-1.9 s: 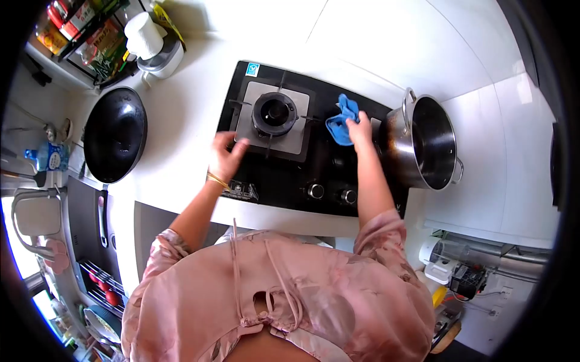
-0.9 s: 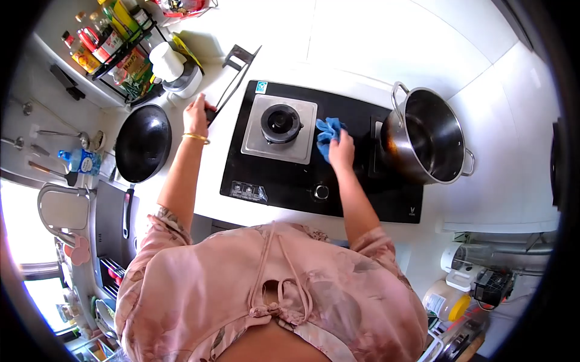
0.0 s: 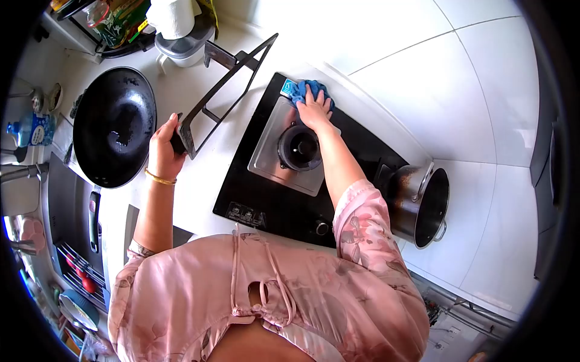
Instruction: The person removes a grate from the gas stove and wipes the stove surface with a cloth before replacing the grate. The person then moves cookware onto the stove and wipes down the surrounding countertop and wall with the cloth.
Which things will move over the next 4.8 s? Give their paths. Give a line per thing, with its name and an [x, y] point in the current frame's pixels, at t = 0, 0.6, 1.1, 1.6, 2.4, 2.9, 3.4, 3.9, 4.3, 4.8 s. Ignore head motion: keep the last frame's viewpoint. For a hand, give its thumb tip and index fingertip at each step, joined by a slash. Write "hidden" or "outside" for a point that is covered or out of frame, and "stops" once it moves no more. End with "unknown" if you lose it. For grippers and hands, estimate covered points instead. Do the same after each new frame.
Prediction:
blue cleaning cloth: [310, 93] [245, 144] [252, 162] [328, 181] [285, 202] [345, 139] [280, 101] [248, 196] [317, 181] [294, 198]
black metal burner grate: [225, 92] [232, 93] [233, 97] [229, 100] [237, 103] [237, 103] [235, 98] [233, 92] [239, 95] [259, 114]
left hand: [172, 121]/[178, 125] [179, 110]/[184, 125] [182, 113]/[185, 126] [179, 116]/[181, 130] [183, 116]/[185, 132] [183, 121]/[185, 136] [182, 117]/[184, 132] [185, 113]/[186, 119] [187, 111]/[190, 123] [208, 119]/[207, 134]
right hand: [296, 101]/[308, 85] [236, 165]/[234, 143] [249, 176]/[250, 157] [316, 188]/[330, 177] [301, 203]/[303, 186] [338, 135]/[348, 127] [264, 110]/[262, 104] [261, 205]/[257, 194] [304, 188]/[312, 179] [292, 199]/[297, 189]

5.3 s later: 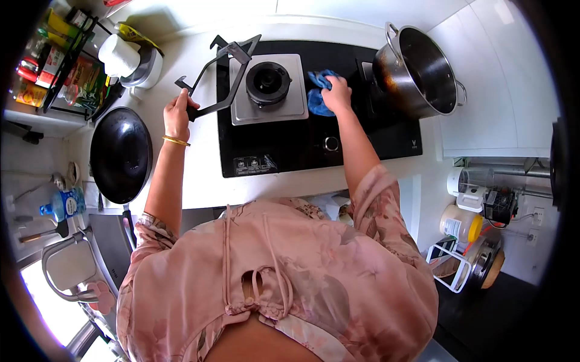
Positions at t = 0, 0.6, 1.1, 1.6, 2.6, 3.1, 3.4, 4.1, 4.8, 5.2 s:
blue cleaning cloth: [322, 92] [297, 118] [289, 153] [290, 151] [342, 156] [359, 162] [369, 157] [340, 122] [341, 128] [333, 181]
black metal burner grate: [220, 77] [249, 79] [265, 85] stops
left hand: [184, 88]/[192, 103] [238, 82]/[239, 99] [273, 101]/[267, 111] [278, 107]/[270, 113] [218, 167]/[209, 156] [211, 177]/[196, 169] stops
right hand: [324, 88]/[326, 78] [298, 129]/[298, 121] [294, 169]/[288, 156] [291, 170]/[287, 154] [331, 170]/[336, 156] [355, 174]/[359, 159] [364, 172]/[365, 157] [344, 121]/[331, 113] [344, 146]/[344, 144] [340, 184]/[336, 173]

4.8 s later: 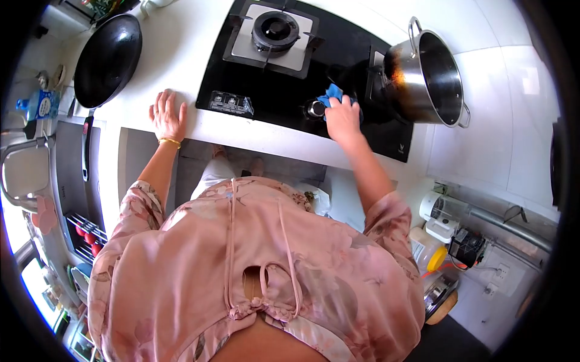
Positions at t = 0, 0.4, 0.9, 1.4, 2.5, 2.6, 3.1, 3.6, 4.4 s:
blue cleaning cloth: [334, 98] [308, 146] [244, 125] [157, 157] [203, 7] [207, 8] [177, 64] [186, 64] [197, 35]
left hand: [185, 104]/[173, 94] [183, 104]/[172, 93] [182, 105]/[171, 94] [113, 142]/[112, 130] [110, 134]/[102, 128] stops
right hand: [331, 116]/[332, 115] [315, 152]/[315, 139] [241, 140]/[240, 124] [165, 149]/[156, 138] outside [209, 8]/outside [182, 74]/[182, 62] [186, 47]/[193, 42] [199, 37]/[204, 34]

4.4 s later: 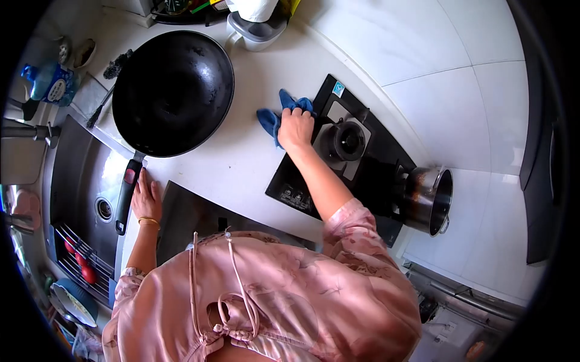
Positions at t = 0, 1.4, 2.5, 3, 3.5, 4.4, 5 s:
blue cleaning cloth: [282, 114] [282, 172] [264, 186] [319, 98] [316, 94] [327, 80] [269, 114]
right hand: [285, 119]/[288, 116] [273, 187]/[283, 170] [257, 205]/[261, 193] [313, 99]/[317, 95] [313, 91]/[314, 87] [326, 81]/[333, 75] [267, 127]/[268, 112]

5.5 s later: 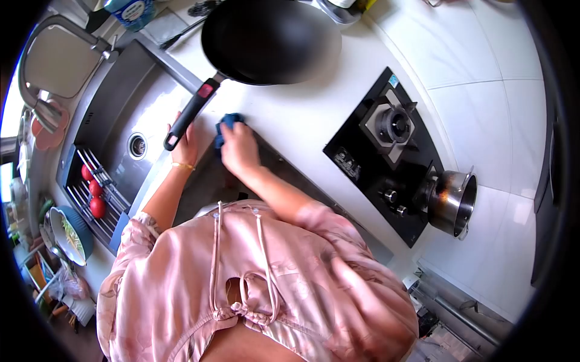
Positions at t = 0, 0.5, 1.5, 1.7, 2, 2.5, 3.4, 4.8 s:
blue cleaning cloth: [228, 130] [249, 107] [343, 161] [334, 130] [317, 178] [316, 170] [370, 209] [292, 97]
black wok with long handle: [267, 38] [267, 38] [267, 38] [267, 38] [262, 38] [264, 38] [420, 116] [424, 125]
left hand: [192, 127]/[189, 117] [152, 127]/[164, 122] [171, 106]/[183, 104] [176, 104]/[188, 104] [175, 106]/[192, 107] [208, 108]/[208, 113] [387, 186]/[386, 179] [186, 111]/[175, 105]
right hand: [228, 142]/[225, 130] [243, 116]/[251, 103] [344, 160]/[350, 149] [331, 136]/[330, 135] [301, 186]/[300, 180] [316, 177]/[328, 175] [360, 213]/[376, 210] [276, 107]/[296, 94]

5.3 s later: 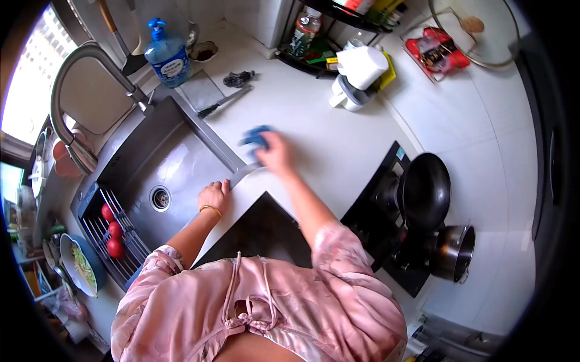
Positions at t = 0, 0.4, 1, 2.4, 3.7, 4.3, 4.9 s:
blue cleaning cloth: [257, 138] [286, 109] [254, 101] [332, 225] [378, 266] [405, 289] [399, 329]
left hand: [225, 181]/[221, 190] [225, 181]/[221, 189] [225, 181]/[221, 188] [225, 180]/[222, 186] [168, 212]/[158, 199] [370, 290]/[382, 284] [375, 288]/[391, 286]
right hand: [260, 149]/[262, 136] [275, 120]/[283, 114] [252, 114]/[255, 101] [322, 230]/[334, 220] [369, 271]/[382, 269] [397, 291]/[402, 292] [395, 328]/[399, 329]

